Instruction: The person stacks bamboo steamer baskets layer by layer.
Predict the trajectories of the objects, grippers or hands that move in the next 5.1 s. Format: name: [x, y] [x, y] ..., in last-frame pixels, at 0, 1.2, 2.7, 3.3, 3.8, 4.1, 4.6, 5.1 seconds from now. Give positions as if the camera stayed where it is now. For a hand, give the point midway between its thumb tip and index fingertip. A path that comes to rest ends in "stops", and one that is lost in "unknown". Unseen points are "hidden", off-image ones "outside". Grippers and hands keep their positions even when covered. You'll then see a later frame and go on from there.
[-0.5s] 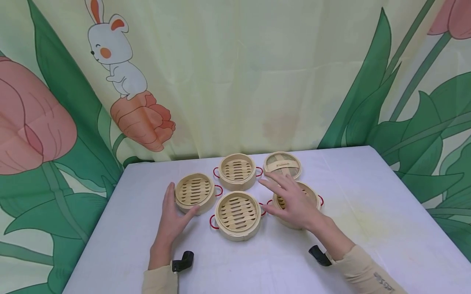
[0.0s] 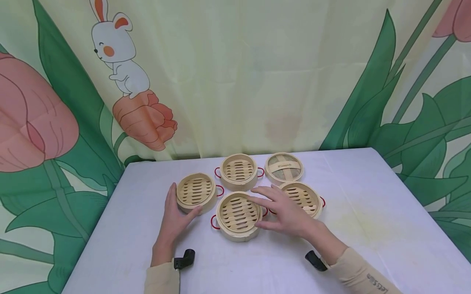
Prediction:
bamboo steamer basket with red handles: [238, 216] [238, 216] [220, 176] [206, 172] [195, 179] [193, 183] stops
right hand: [253, 214] [251, 235] [229, 196] [211, 190] [199, 195] [197, 198] stops

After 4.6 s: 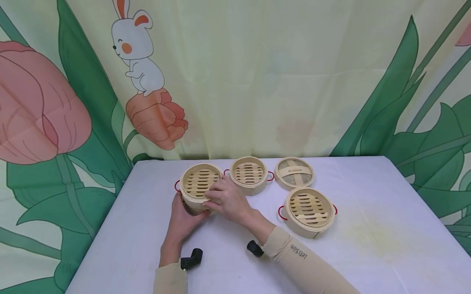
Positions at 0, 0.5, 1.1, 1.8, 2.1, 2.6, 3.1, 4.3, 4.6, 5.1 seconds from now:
right hand: [205, 202] [204, 202] [208, 195] [232, 178] [242, 174] [252, 176] [255, 185] [254, 186] [253, 184] [253, 181]

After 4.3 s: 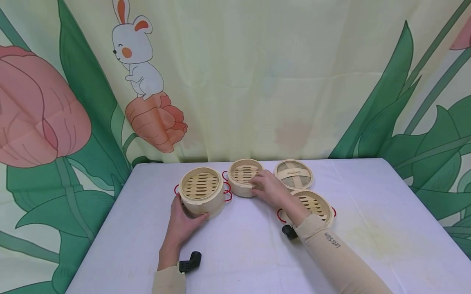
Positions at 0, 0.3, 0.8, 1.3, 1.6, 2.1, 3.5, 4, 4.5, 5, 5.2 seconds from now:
bamboo steamer basket with red handles: [246, 177] [246, 177] [246, 173] [247, 167] [246, 164] [243, 158] [228, 158] [222, 153] [219, 156] [215, 157] [214, 157]
right hand: [253, 188] [252, 187] [252, 184] [251, 179] [250, 177] [247, 173] [232, 171] [231, 172] [227, 173] [223, 174] [223, 176]

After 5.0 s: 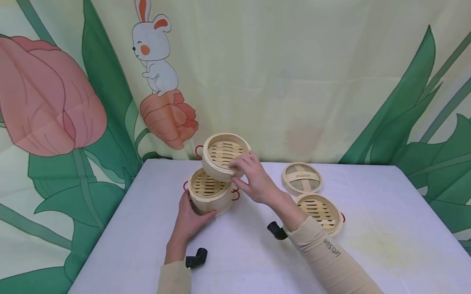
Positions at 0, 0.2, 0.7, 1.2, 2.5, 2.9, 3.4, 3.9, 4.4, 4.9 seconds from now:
bamboo steamer basket with red handles: [226, 156] [226, 156] [236, 163] [234, 164] [209, 173] stops
right hand: [232, 173] [232, 174] [234, 178] [232, 179] [211, 190] [209, 191] [210, 188] [210, 190] [212, 187] [221, 183]

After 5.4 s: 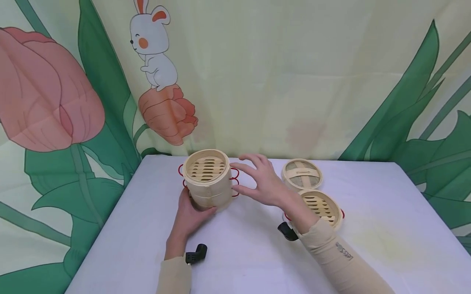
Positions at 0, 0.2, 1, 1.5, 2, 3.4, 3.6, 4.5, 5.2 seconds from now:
right hand: [235, 177] [240, 177] [264, 177] [277, 185] [291, 189] [326, 216] [327, 219] [331, 234] [331, 236]

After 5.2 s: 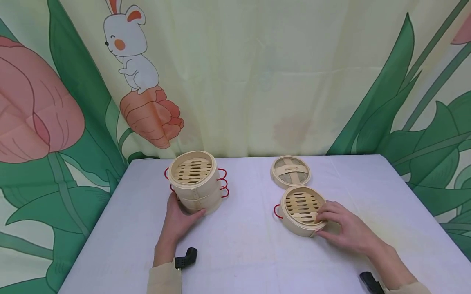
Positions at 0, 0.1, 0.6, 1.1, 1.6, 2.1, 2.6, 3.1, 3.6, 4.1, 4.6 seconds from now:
bamboo steamer basket with red handles: [303, 211] [303, 211] [300, 208] [298, 207] [293, 201] [286, 196] [275, 183] [270, 173] [265, 166] [258, 158] [248, 152]
right hand: [320, 230] [319, 230] [315, 225] [312, 222] [307, 217] [299, 211] [289, 202] [282, 192] [277, 184] [270, 176] [258, 168]

